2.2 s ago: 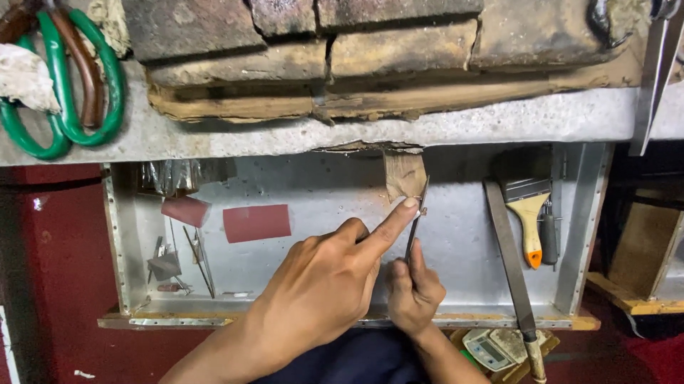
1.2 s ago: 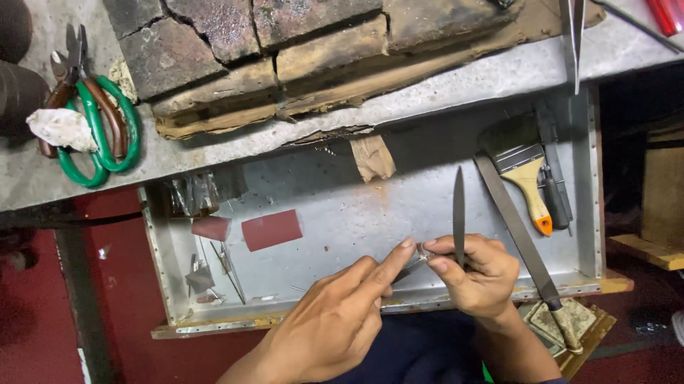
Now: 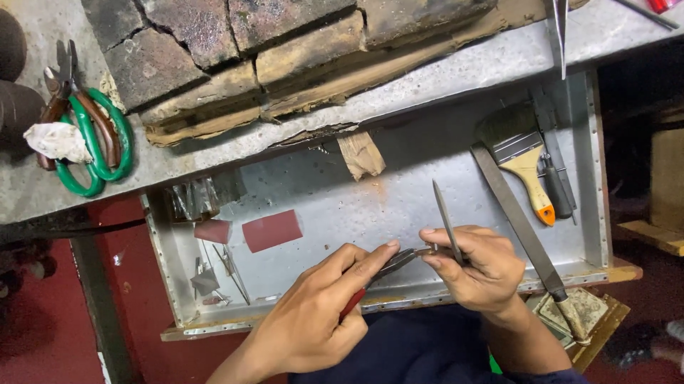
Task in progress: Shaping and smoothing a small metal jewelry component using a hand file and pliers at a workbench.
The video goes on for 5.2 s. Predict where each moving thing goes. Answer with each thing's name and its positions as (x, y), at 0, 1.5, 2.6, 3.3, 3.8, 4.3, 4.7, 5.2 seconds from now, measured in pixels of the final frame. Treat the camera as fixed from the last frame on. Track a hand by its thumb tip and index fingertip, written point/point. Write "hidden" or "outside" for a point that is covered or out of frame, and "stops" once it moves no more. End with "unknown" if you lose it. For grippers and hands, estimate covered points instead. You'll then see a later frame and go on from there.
pointed metal hand file: (448, 226) (388, 191) (390, 193) (388, 187) (409, 214) (388, 189) (387, 188) (403, 201)
red-handled pliers: (374, 277) (326, 199) stops
small metal jewelry piece: (430, 250) hidden hidden hidden (377, 170) stops
left hand: (349, 310)/(396, 242) (326, 198)/(354, 174) (326, 195)/(356, 172) (325, 196)/(356, 172) (324, 204)/(357, 173) (325, 200)/(356, 170) (329, 198)/(356, 170) (324, 203)/(356, 171)
right hand: (425, 259)/(429, 231) (428, 228)/(412, 218) (432, 232)/(410, 222) (429, 228)/(410, 216) (444, 252)/(431, 242) (424, 227)/(411, 217) (422, 228)/(409, 216) (429, 240)/(426, 230)

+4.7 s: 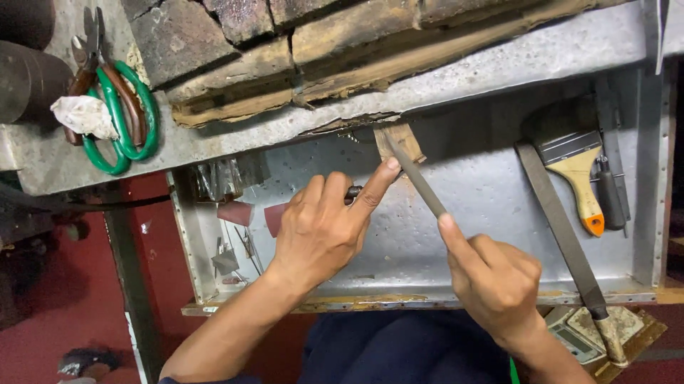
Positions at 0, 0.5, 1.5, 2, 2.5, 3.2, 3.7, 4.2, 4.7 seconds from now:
pointed metal hand file: (421, 186) (439, 203) (448, 218) (432, 192) (458, 217) (446, 210) (453, 207) (447, 214) (454, 221)
red-handled pliers: (353, 192) (353, 194) (354, 196) (354, 195) (373, 270) (382, 276) (375, 281) stops
small metal jewelry piece: (407, 162) (410, 163) (415, 163) (434, 207) (455, 258) (423, 271) (427, 268) (424, 275) (423, 278)
left hand: (358, 192)/(391, 165) (351, 197)/(391, 166) (346, 196)/(391, 167) (347, 198)/(393, 167) (367, 293)/(426, 255) (413, 273)/(401, 249) (408, 284)/(394, 253) (416, 290)/(395, 256) (412, 287)/(396, 259)
right hand: (456, 232)/(445, 219) (465, 247)/(463, 237) (487, 260)/(470, 251) (461, 239)/(457, 225) (459, 261)/(464, 250) (434, 279)/(435, 285) (437, 277)/(439, 281) (431, 281)/(434, 284) (432, 283)/(437, 282)

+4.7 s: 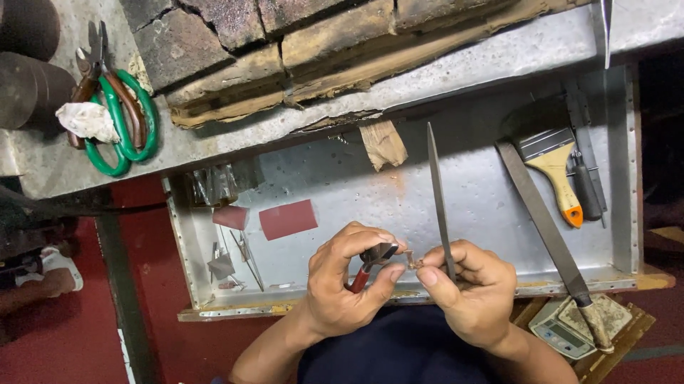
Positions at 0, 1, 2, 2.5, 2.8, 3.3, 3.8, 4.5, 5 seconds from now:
pointed metal hand file: (440, 210) (433, 209) (449, 207) (461, 211) (453, 213) (478, 212) (475, 208) (459, 214) (456, 216)
red-handled pliers: (368, 266) (368, 265) (367, 277) (355, 274) (357, 275) (351, 268) (356, 275) (366, 282) (365, 281)
left hand: (402, 268)/(386, 241) (399, 268)/(386, 241) (411, 282)/(387, 255) (399, 283)/(374, 250) (400, 281)/(376, 252) (394, 276)/(367, 243) (392, 275)/(375, 251) (390, 268)/(380, 259) (392, 272)/(379, 258)
right hand: (422, 269)/(427, 268) (425, 279)/(427, 285) (429, 275)/(429, 281) (423, 276)/(423, 268) (416, 281)/(419, 266) (425, 273)/(431, 261) (423, 273)/(429, 260) (416, 273)/(421, 262) (416, 274)/(419, 264)

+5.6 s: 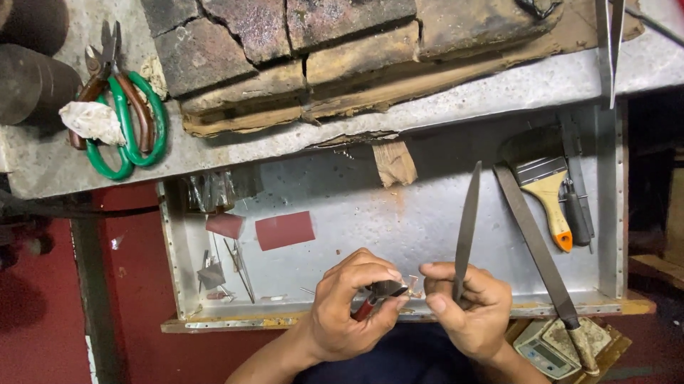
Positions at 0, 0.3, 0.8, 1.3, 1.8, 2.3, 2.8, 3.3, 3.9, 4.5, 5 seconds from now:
pointed metal hand file: (466, 235) (450, 249) (461, 243) (462, 237) (464, 238) (465, 236) (465, 235) (484, 222) (483, 217) (488, 206) (486, 207)
red-handled pliers: (374, 299) (372, 296) (372, 289) (371, 290) (371, 288) (371, 289) (370, 288) (382, 287) stops
small metal jewelry piece: (415, 289) (418, 294) (418, 289) (418, 290) (418, 289) (417, 288) (417, 286) (435, 266) stops
left hand: (407, 295)/(393, 275) (405, 298)/(394, 273) (411, 302)/(393, 268) (410, 300)/(392, 269) (409, 298)/(390, 267) (409, 299)/(389, 266) (410, 298)/(390, 265) (370, 304)/(408, 267) stops
right hand: (429, 296)/(425, 270) (418, 304)/(420, 281) (419, 297)/(428, 285) (422, 297)/(427, 280) (427, 294)/(427, 280) (427, 293)/(427, 281) (427, 290)/(429, 280) (444, 264)/(447, 258) (445, 260)/(447, 252) stops

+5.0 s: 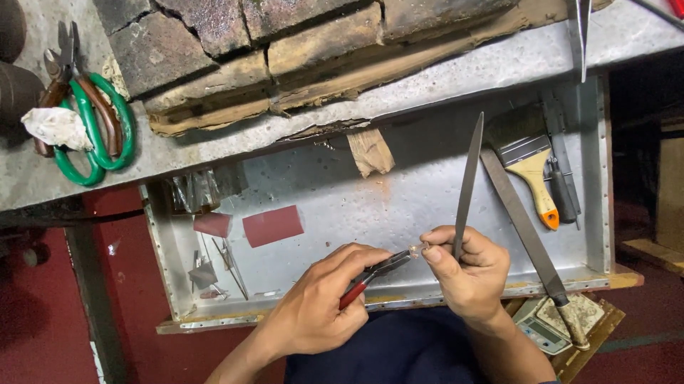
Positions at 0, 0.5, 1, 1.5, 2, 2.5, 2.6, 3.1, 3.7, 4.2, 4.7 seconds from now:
pointed metal hand file: (466, 192) (465, 193) (422, 199) (401, 212) (381, 195) (390, 201) (405, 214) (385, 198) (395, 208) (401, 210) (388, 204)
red-handled pliers: (367, 278) (366, 279) (318, 214) (317, 201) stops
small metal jewelry piece: (418, 250) (417, 250) (370, 178) (364, 173) (364, 174) (365, 175) (365, 175) (364, 175) (362, 176) (364, 173) hidden
left hand: (357, 296)/(392, 255) (354, 296)/(391, 254) (324, 228)/(350, 191) (315, 203)/(352, 184) (315, 203)/(352, 184) (314, 204)/(351, 183) (313, 205)/(352, 184) (315, 204)/(352, 183) (310, 205)/(351, 183) stops
right hand: (426, 248)/(427, 237) (426, 248)/(427, 238) (438, 245)/(449, 222) (435, 250)/(429, 237) (414, 237)/(406, 222) (428, 242)/(420, 229) (439, 252)/(431, 240) (421, 239)/(410, 226) (433, 252)/(420, 235) (439, 250)/(427, 237) (426, 249)/(414, 233)

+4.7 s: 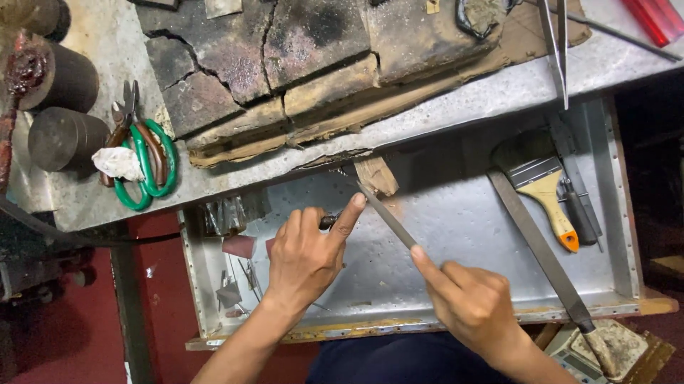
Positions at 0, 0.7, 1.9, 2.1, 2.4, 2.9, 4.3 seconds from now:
right hand: (432, 266)/(417, 250) (440, 264)/(417, 249) (431, 260)/(413, 247) (448, 267)/(425, 257) (446, 268)/(425, 254) (447, 270)/(426, 257) (429, 261)/(412, 244)

